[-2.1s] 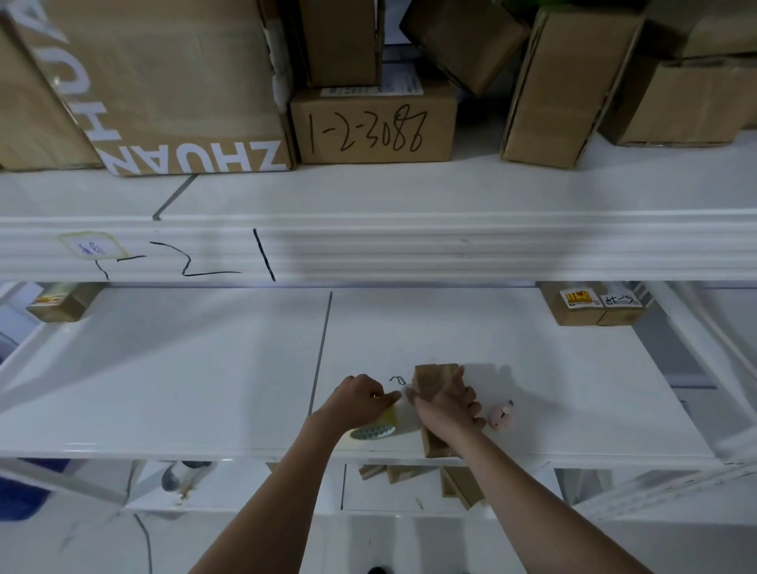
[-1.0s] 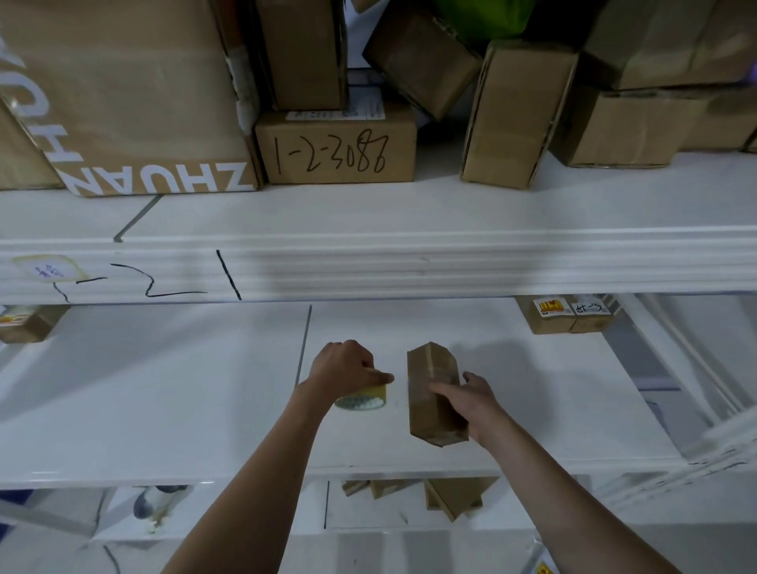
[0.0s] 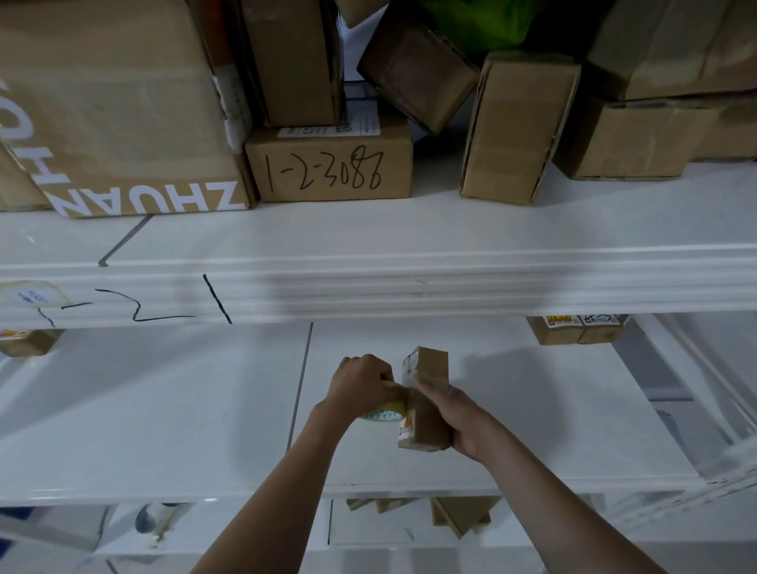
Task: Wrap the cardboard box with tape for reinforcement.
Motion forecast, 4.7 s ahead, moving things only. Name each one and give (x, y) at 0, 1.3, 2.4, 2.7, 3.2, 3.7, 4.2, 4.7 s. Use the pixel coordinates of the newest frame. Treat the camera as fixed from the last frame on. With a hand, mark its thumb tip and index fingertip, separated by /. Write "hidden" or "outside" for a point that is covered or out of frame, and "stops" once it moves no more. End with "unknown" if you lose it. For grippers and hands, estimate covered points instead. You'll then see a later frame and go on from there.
yellowish roll of packing tape: (384, 405) (370, 409) (374, 406) (347, 411) (370, 410) (378, 404) (380, 413) (370, 416)
left hand: (407, 387)/(388, 389) (400, 391)/(363, 398) (386, 391)/(366, 400) (374, 392)/(346, 396) (392, 393)/(366, 402) (406, 388)/(378, 397) (404, 392)/(385, 404) (388, 398)/(372, 405)
right hand: (407, 380)/(407, 388) (423, 399)/(417, 393) (418, 399)/(418, 386) (417, 396)/(417, 382) (423, 372)/(407, 378) (437, 370)/(422, 387) (406, 392)/(412, 395) (423, 400)/(426, 402)

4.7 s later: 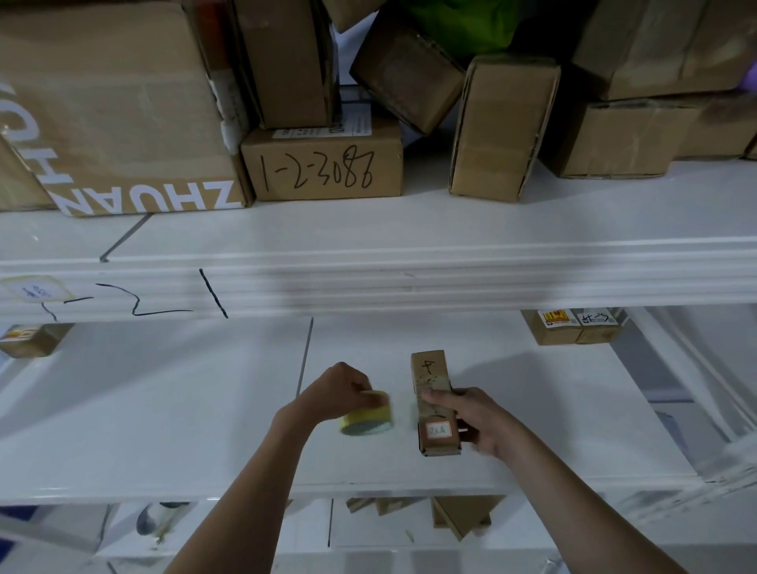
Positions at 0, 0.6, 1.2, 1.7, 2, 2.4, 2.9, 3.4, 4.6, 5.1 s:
small brown cardboard box with label: (435, 402) (426, 394) (423, 402) (433, 399) (429, 392) (420, 389) (418, 390) (427, 399) (419, 389) (422, 397)
yellowish roll of packing tape: (367, 414) (376, 406) (383, 407) (378, 406) (350, 408) (366, 405) (365, 404) (376, 407) stops
left hand: (385, 396)/(370, 403) (402, 388)/(369, 395) (402, 392)/(379, 397) (386, 390)/(372, 400) (374, 395)/(344, 401) (389, 393)/(351, 398) (393, 391)/(359, 400) (385, 387)/(371, 403) (399, 383)/(372, 391) (400, 382)/(377, 400)
right hand: (420, 398)/(423, 401) (418, 387)/(412, 386) (408, 398)/(418, 392) (424, 400)/(428, 394) (425, 393)/(425, 385) (422, 385)/(413, 377) (427, 376)/(418, 382) (413, 394)/(426, 399) (414, 374)/(406, 387) (413, 393)/(419, 394)

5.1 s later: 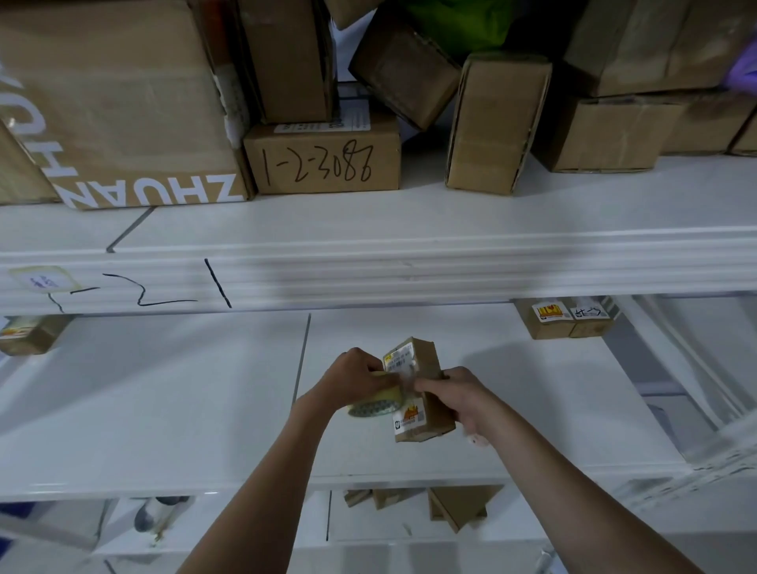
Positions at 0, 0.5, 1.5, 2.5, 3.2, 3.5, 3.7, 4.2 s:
yellowish roll of packing tape: (376, 396) (378, 399) (369, 400) (369, 407) (368, 399) (364, 404) (369, 402) (374, 415)
left hand: (398, 374)/(376, 393) (391, 381)/(367, 393) (394, 389)/(358, 395) (381, 395)/(370, 399) (389, 382)/(356, 390) (390, 387)/(361, 396) (396, 387)/(371, 393) (397, 388)/(381, 409)
right hand: (411, 386)/(417, 386) (418, 391)/(425, 392) (423, 374)/(412, 379) (416, 394)/(419, 387) (421, 349)/(404, 364) (426, 353)/(409, 375) (407, 357)/(417, 375) (397, 387)/(409, 382)

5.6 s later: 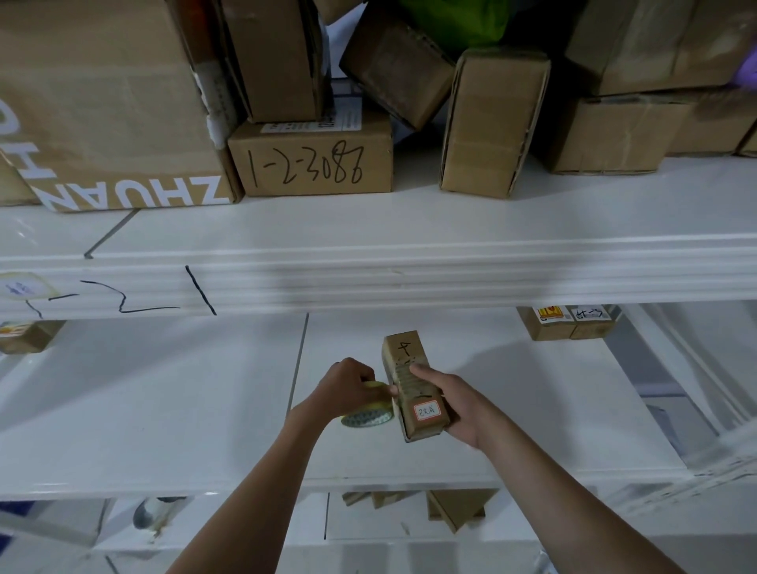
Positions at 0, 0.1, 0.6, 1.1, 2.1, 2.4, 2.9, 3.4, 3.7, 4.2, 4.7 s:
small brown cardboard box with label: (415, 386) (415, 387) (426, 402) (422, 402) (422, 414) (421, 418) stops
yellowish roll of packing tape: (368, 407) (369, 406) (374, 407) (345, 423) (356, 426) stops
small pink box cutter: (475, 442) (475, 442) (475, 442) (475, 442) hidden hidden hidden hidden hidden (461, 378) (407, 403)
left hand: (395, 390)/(365, 396) (397, 389)/(366, 396) (387, 387)/(360, 402) (377, 402)/(341, 409) (387, 404)/(354, 414) (376, 404)/(356, 415) (376, 403)/(367, 412) (379, 404)/(367, 414) (380, 404)/(366, 414) (379, 405)/(366, 415) (374, 404)/(363, 414)
right hand: (409, 370)/(399, 379) (409, 368)/(401, 383) (415, 391)/(425, 395) (420, 389)/(424, 393) (407, 406)/(425, 404) (409, 409)/(434, 407) (415, 407)/(445, 409) (462, 403)/(474, 418) (472, 425)/(486, 432) (460, 374)/(465, 381) (400, 402)/(405, 396)

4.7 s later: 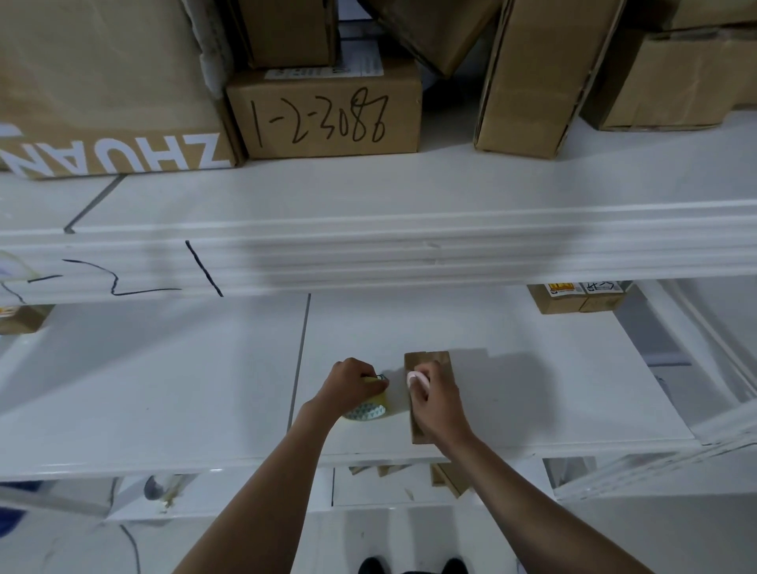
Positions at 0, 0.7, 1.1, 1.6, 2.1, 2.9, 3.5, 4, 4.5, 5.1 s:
yellowish roll of packing tape: (368, 404) (366, 403) (366, 402) (366, 403) (363, 404) (326, 425) (360, 400) (367, 402) (377, 407) (386, 442)
small pink box cutter: (418, 380) (410, 387) (410, 389) (413, 396) (414, 396) (416, 390) (474, 383) (476, 407) hidden hidden
left hand: (382, 380)/(371, 391) (381, 380)/(373, 390) (380, 380)/(373, 391) (380, 379)/(374, 388) (381, 380)/(393, 390) (350, 394)/(347, 397) (357, 365)/(366, 370) (364, 367)/(375, 371) (382, 370)/(386, 372) (391, 431)/(386, 402)
right hand: (410, 379)/(415, 373) (401, 385)/(403, 382) (400, 386)/(400, 382) (401, 392)/(398, 389) (416, 388)/(413, 391) (419, 385)/(415, 385) (472, 373)/(477, 375) (468, 399)/(482, 416) (380, 368)/(383, 370) (392, 387)/(390, 395)

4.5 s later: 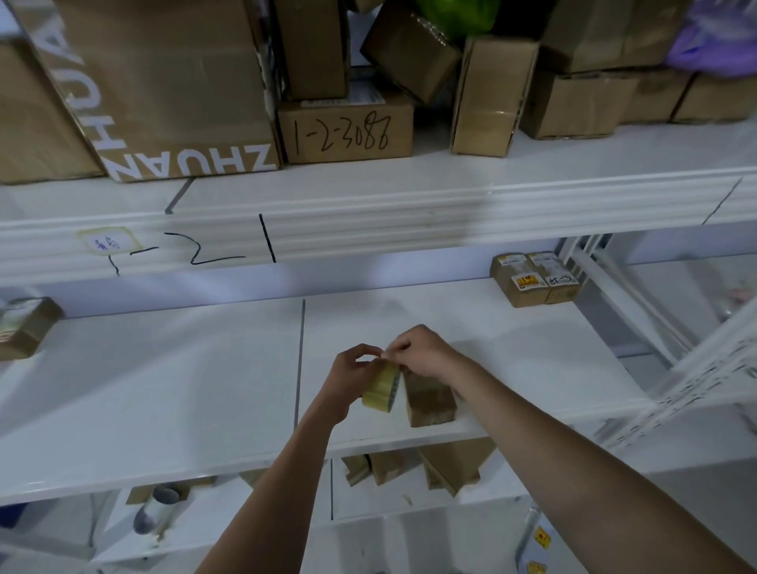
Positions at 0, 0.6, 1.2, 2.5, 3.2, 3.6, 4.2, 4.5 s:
yellowish roll of packing tape: (381, 386) (392, 410) (351, 463) (320, 494) (321, 492) stops
left hand: (382, 355)/(385, 357) (395, 401)/(389, 379) (357, 442)/(346, 429) (329, 469)/(311, 446) (331, 471)/(317, 448) (331, 474)/(315, 447) (313, 465)/(304, 445) (299, 431)/(294, 428)
right hand: (380, 352)/(382, 356) (392, 366)/(391, 374) (355, 407)/(353, 417) (329, 432)/(331, 421) (338, 430)/(340, 422) (332, 436)/(347, 424) (356, 417)/(354, 418) (357, 401)/(358, 408)

